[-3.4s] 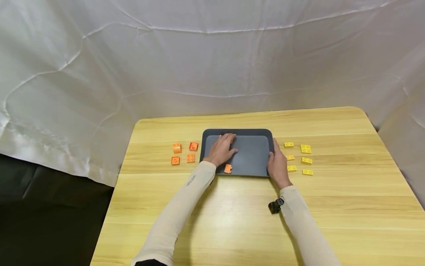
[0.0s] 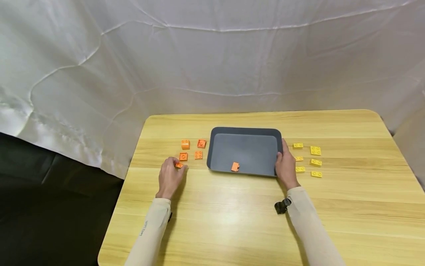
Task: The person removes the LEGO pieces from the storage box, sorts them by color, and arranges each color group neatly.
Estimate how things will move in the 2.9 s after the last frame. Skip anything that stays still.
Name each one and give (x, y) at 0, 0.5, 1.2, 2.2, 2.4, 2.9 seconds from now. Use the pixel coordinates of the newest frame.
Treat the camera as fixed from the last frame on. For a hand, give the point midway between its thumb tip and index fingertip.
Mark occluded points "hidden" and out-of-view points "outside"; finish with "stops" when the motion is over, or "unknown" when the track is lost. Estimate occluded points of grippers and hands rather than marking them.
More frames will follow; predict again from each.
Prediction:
left hand: (185, 165) (185, 167) (185, 167) (189, 151) (198, 150) (218, 150)

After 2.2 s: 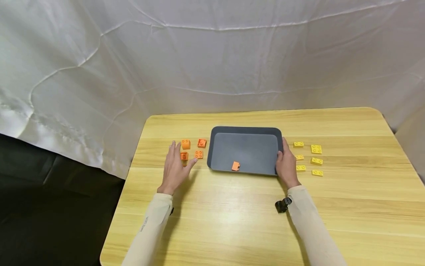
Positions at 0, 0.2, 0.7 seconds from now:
left hand: (190, 151) (198, 150) (218, 150)

